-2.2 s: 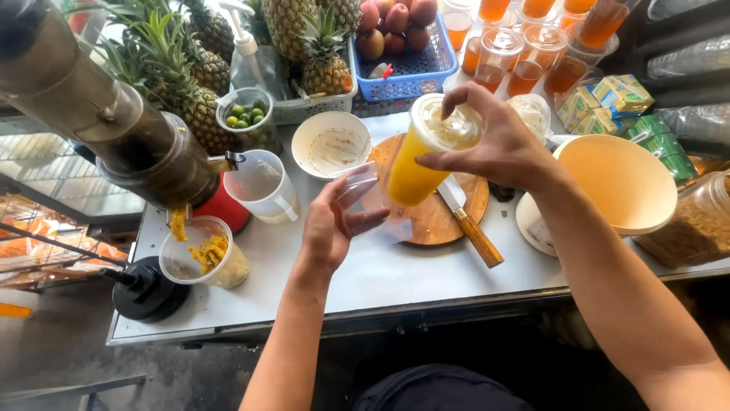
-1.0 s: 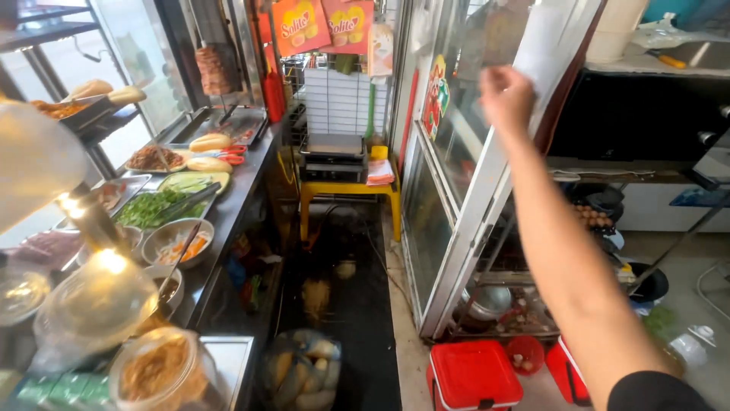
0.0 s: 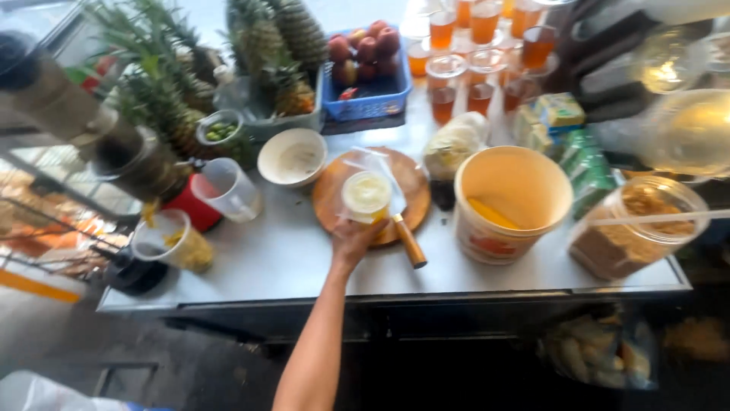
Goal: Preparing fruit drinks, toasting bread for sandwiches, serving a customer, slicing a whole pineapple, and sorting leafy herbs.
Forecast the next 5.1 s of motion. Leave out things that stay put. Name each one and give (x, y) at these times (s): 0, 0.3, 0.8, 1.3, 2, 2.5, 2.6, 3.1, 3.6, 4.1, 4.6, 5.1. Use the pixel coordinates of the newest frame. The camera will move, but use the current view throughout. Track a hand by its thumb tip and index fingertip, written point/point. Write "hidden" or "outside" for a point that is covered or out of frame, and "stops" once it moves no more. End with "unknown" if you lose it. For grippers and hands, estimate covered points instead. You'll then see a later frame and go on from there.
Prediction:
lidded cup of yellow juice: (365, 200) (344, 212) (326, 221) (500, 204) outside outside outside hidden hidden hidden hidden hidden
clear plastic cup carrier bag: (372, 171) (336, 180) (313, 225) (541, 133) outside outside outside hidden hidden hidden hidden hidden
wrapped drinking straw: (650, 218) (381, 209) hidden hidden hidden hidden hidden hidden hidden hidden hidden hidden
left hand: (396, 226)/(365, 199) (361, 242)/(326, 214) (323, 188)/(328, 188) (487, 79)/(473, 115) outside outside outside outside outside outside outside outside
right hand: (609, 196)/(610, 192) (383, 197)/(387, 188) (344, 233)/(338, 218) (719, 315)/(694, 276) outside outside outside outside outside outside outside outside

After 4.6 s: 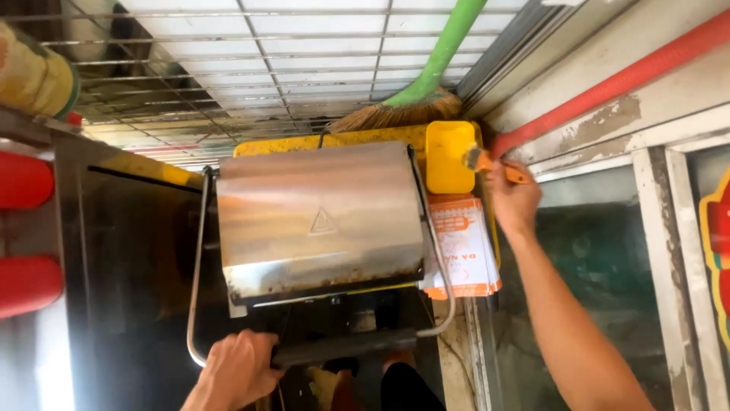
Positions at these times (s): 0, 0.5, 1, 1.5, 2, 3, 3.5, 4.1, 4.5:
steel sandwich press with hinged lid: (322, 226) (372, 178) (384, 182) (357, 217) (355, 197) (354, 273) stops
orange-handled basting brush: (495, 167) (389, 272) (390, 304) (413, 285) (459, 156) stops
white and orange paper sleeve: (459, 247) (459, 247) (459, 247) (459, 247) (459, 247) (358, 306) outside outside (333, 390)
left hand: (271, 368)/(264, 359) (242, 232)/(219, 217) (227, 236)/(214, 222) (240, 250)/(224, 247) (316, 322)/(315, 315) (319, 405)/(316, 384) outside outside outside
right hand: (499, 170)/(501, 167) (363, 322)/(361, 303) (347, 345)/(339, 333) (403, 330)/(395, 315) (500, 223)/(510, 220) (351, 346)/(334, 327) outside outside outside

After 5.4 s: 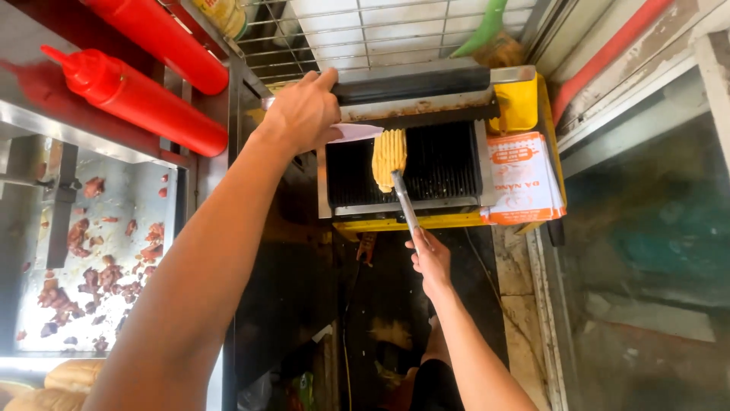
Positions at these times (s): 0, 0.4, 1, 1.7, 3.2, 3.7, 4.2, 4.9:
steel sandwich press with hinged lid: (411, 97) (401, 105) (373, 163) (312, 254) stops
toasted ridged baguette: (389, 158) (392, 174) (489, 309) (200, 330) hidden hidden hidden outside
white and orange paper sleeve: (355, 132) (348, 150) (350, 270) outside hidden hidden hidden outside
metal tongs: (408, 213) (411, 216) (551, 352) (299, 282) hidden hidden hidden hidden
left hand: (332, 135)/(325, 123) (336, 151)/(324, 150) (348, 272)/(336, 263) outside unknown
right hand: (416, 233)/(412, 230) (419, 241)/(420, 233) (578, 390)/(569, 370) (323, 290)/(310, 282) (79, 339)/(83, 327) outside unknown

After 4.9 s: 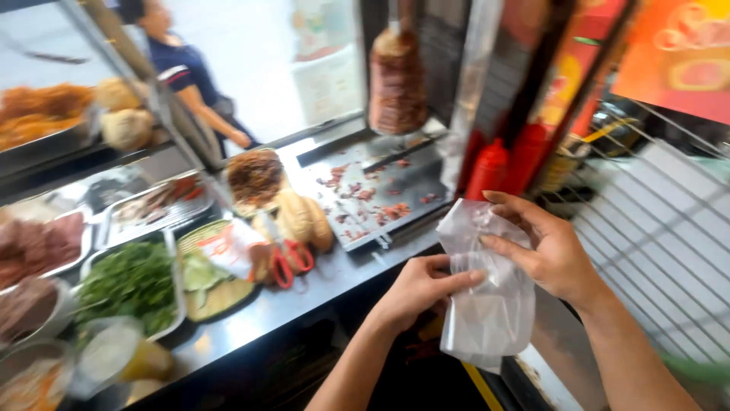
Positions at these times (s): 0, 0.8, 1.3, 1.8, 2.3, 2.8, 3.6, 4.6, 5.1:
lidded cup of yellow juice: (125, 354) (125, 354) (125, 354) (125, 354) (125, 354) (125, 354) (145, 331) outside hidden
clear plastic cup carrier bag: (103, 348) (103, 348) (103, 348) (103, 348) (103, 348) (103, 348) (142, 313) outside hidden
wrapped drinking straw: hidden (168, 349) (168, 349) (168, 349) (168, 349) (168, 349) hidden hidden outside
toasted ridged baguette: (245, 253) (245, 253) (245, 253) (290, 210) (256, 291) hidden hidden hidden hidden
white and orange paper sleeve: (232, 248) (232, 248) (232, 248) (279, 203) (241, 280) (174, 367) (234, 373) hidden hidden
translucent plastic takeaway bag: (487, 285) (298, 268) (301, 278) (269, 303) (249, 310) (260, 347) (326, 320) (161, 359) outside
left hand: (480, 276)/(470, 273) (234, 284)/(228, 303) (262, 327)/(251, 332) (239, 316)/(239, 319) (274, 322)/(263, 320) (161, 367)/(174, 357) (158, 309)/(137, 313) outside unknown
right hand: (484, 250)/(490, 203) (359, 237)/(354, 231) (326, 235)/(320, 232) (296, 217)/(307, 227) (296, 288)/(293, 306) (337, 356)/(278, 338) (319, 279)/(311, 285) (160, 362)/(137, 367) outside

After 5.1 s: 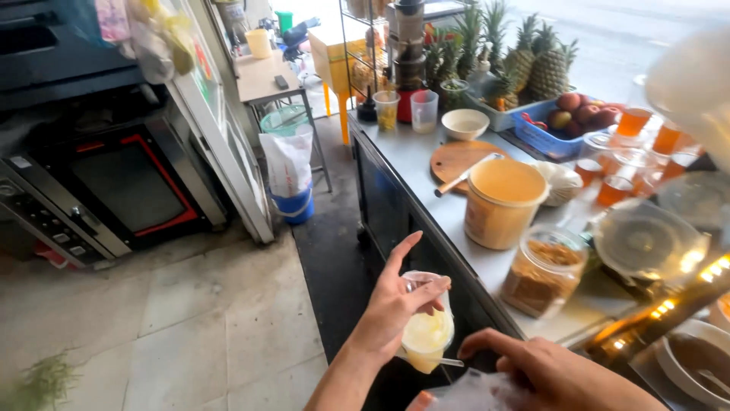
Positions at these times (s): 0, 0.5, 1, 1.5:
lidded cup of yellow juice: (427, 339) (403, 222) (387, 142) (456, 102)
clear plastic cup carrier bag: (427, 303) (362, 148) (382, 96) (450, 56)
white and orange paper sleeve: hidden hidden (331, 100) (390, 65)
translucent plastic takeaway bag: (479, 394) (362, 185) (349, 105) (402, 70)
left hand: (442, 286)/(421, 236) (361, 166)/(378, 114) (375, 90)/(408, 66) (435, 39)/(481, 14)
right hand: (509, 389)/(464, 355) (361, 166)/(360, 138) (378, 91)/(383, 63) (434, 51)/(466, 23)

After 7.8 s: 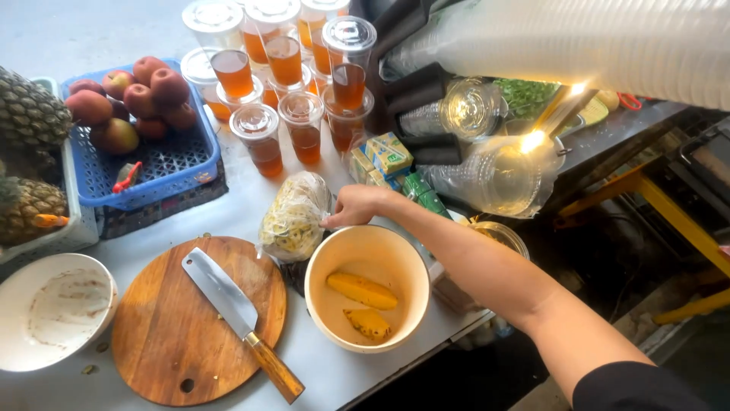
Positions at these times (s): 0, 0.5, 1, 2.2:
knotted clear bag of fruit scraps: (295, 220) (283, 244) (285, 221) (276, 214)
right hand: (326, 227)/(342, 230) (291, 216)/(295, 226) (309, 188)/(305, 192) (289, 177)/(293, 187)

